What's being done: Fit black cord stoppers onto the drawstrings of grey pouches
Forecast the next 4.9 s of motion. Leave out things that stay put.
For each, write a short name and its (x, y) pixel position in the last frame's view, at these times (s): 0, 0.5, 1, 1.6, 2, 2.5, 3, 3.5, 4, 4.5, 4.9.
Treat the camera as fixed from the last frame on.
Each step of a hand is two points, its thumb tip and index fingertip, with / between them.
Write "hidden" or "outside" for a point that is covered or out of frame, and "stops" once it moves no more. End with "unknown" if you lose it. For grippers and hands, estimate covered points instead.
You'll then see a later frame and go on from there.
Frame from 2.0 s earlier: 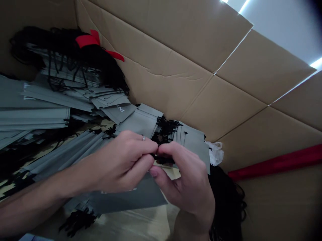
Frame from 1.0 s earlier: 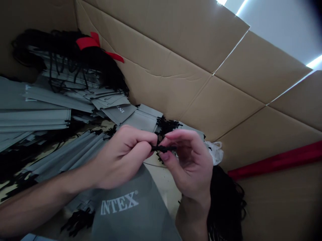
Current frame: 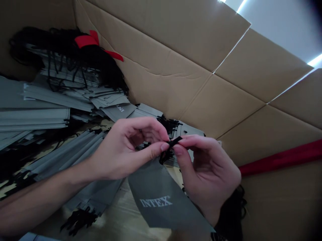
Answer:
grey INTEX pouch with black drawstring: (162, 197) (164, 187) (156, 195) (159, 207) (155, 206) (157, 205) (143, 208) (130, 189) (121, 213) (123, 161) (133, 161)
left hand: (171, 146)/(171, 144) (164, 153)/(172, 152) (163, 150)/(166, 146) (159, 166)/(165, 163) (166, 185)/(175, 165) (160, 158)/(167, 152) (158, 168)/(168, 163) (167, 153)/(161, 166) (160, 175)/(152, 190) (164, 160)/(164, 168) (160, 152)/(164, 157)
right hand: (175, 148)/(178, 146) (173, 150)/(175, 147) (173, 148)/(172, 146) (173, 154)/(173, 155) (172, 158)/(172, 157) (176, 151)/(173, 151) (172, 156)/(173, 155) (178, 149)/(186, 140) (175, 170)/(178, 168) (166, 162)/(169, 154) (172, 154)/(173, 157)

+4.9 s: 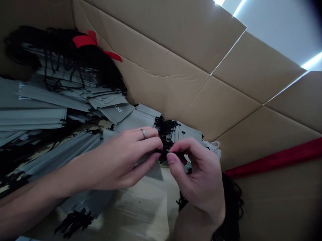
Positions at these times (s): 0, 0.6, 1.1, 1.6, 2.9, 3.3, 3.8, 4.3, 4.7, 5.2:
grey INTEX pouch with black drawstring: (130, 161) (129, 192) (110, 177) (126, 181) (138, 221) (153, 222) (124, 186) (143, 156) (141, 168) (154, 185)
left hand: (157, 152)/(161, 157) (154, 154)/(155, 162) (159, 146)/(152, 153) (155, 152)/(149, 164) (148, 169)/(129, 188) (152, 154)/(130, 173) (136, 134)/(114, 151) unknown
right hand: (169, 153)/(170, 157) (159, 160)/(163, 174) (159, 149)/(165, 165) (158, 156)/(165, 172) (162, 169)/(162, 183) (161, 149)/(165, 172) (137, 170)/(135, 149) (155, 146)/(167, 144) (168, 145)/(171, 146) (171, 145)/(174, 143)

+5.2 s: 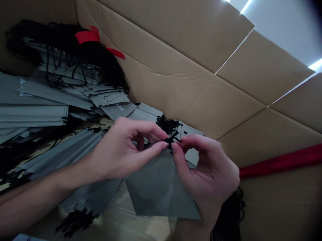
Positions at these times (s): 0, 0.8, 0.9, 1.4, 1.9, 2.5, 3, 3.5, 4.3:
grey INTEX pouch with black drawstring: (159, 187) (166, 187) (168, 189) (167, 195) (165, 207) (172, 192) (165, 201) (132, 203) (128, 191)
left hand: (169, 144)/(169, 142) (165, 150)/(170, 150) (164, 152)/(169, 152) (166, 155)/(165, 155) (165, 158)/(165, 159) (165, 155)/(165, 156) (164, 151)/(167, 152) (165, 157)/(168, 156) unknown
right hand: (176, 147)/(179, 145) (175, 151)/(174, 150) (175, 151)/(173, 151) (172, 153)/(171, 153) (172, 159)/(172, 156) (173, 151)/(169, 153) (174, 154)/(173, 152) (178, 150)/(172, 155) (180, 154)/(179, 154)

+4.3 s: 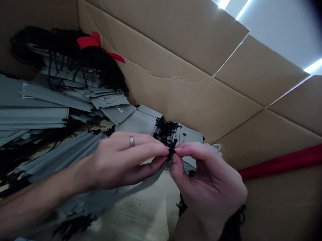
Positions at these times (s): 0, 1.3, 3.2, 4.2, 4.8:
grey INTEX pouch with black drawstring: (126, 191) (127, 209) (138, 214) (123, 192) (134, 181)
right hand: (178, 155)/(176, 155) (179, 152)/(178, 155) (179, 150)/(180, 153) (168, 164)/(173, 167) (173, 155)/(175, 153)

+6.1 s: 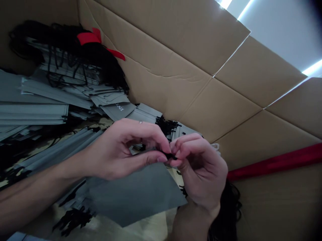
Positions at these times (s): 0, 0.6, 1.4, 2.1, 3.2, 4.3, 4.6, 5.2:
grey INTEX pouch with black drawstring: (137, 191) (151, 171) (137, 180) (129, 173) (139, 174) (132, 195) (149, 194) (129, 201)
left hand: (167, 161)/(168, 158) (155, 152)/(155, 161) (154, 132)/(150, 151) (157, 132)/(140, 151) (159, 135)/(133, 154) (165, 142)/(160, 151) (160, 145)/(156, 143) (165, 139)/(165, 138)
right hand: (167, 157)/(176, 158) (164, 155)/(172, 152) (160, 154)/(168, 157) (146, 170)/(160, 154) (159, 154)/(160, 152) (173, 141)/(169, 144) (160, 144)/(157, 148) (168, 143)/(166, 142)

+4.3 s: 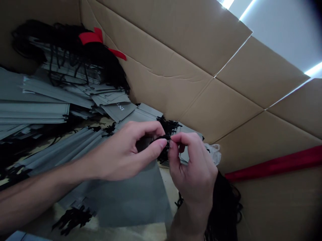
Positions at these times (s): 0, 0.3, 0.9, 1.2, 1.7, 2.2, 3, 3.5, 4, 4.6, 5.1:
grey INTEX pouch with black drawstring: (132, 195) (149, 194) (129, 201) (151, 192) (151, 198) (126, 202) (118, 200) (151, 204) (143, 178) (137, 184) (142, 183)
left hand: (165, 141)/(160, 151) (160, 144)/(157, 143) (166, 139)/(166, 138) (164, 143)/(163, 145) (170, 149)/(168, 148) (166, 156)/(150, 170) (166, 156)/(146, 166) (165, 148)/(164, 148) (154, 147)/(154, 144) (156, 145)/(154, 139) (160, 143)/(158, 139)
right hand: (174, 141)/(170, 144) (161, 144)/(157, 148) (169, 143)/(167, 142) (169, 142)/(165, 146) (177, 141)/(175, 142) (168, 153)/(168, 151) (171, 150)/(177, 147) (167, 149)/(164, 151) (151, 143)/(152, 155) (150, 141)/(153, 154) (162, 140)/(158, 149)

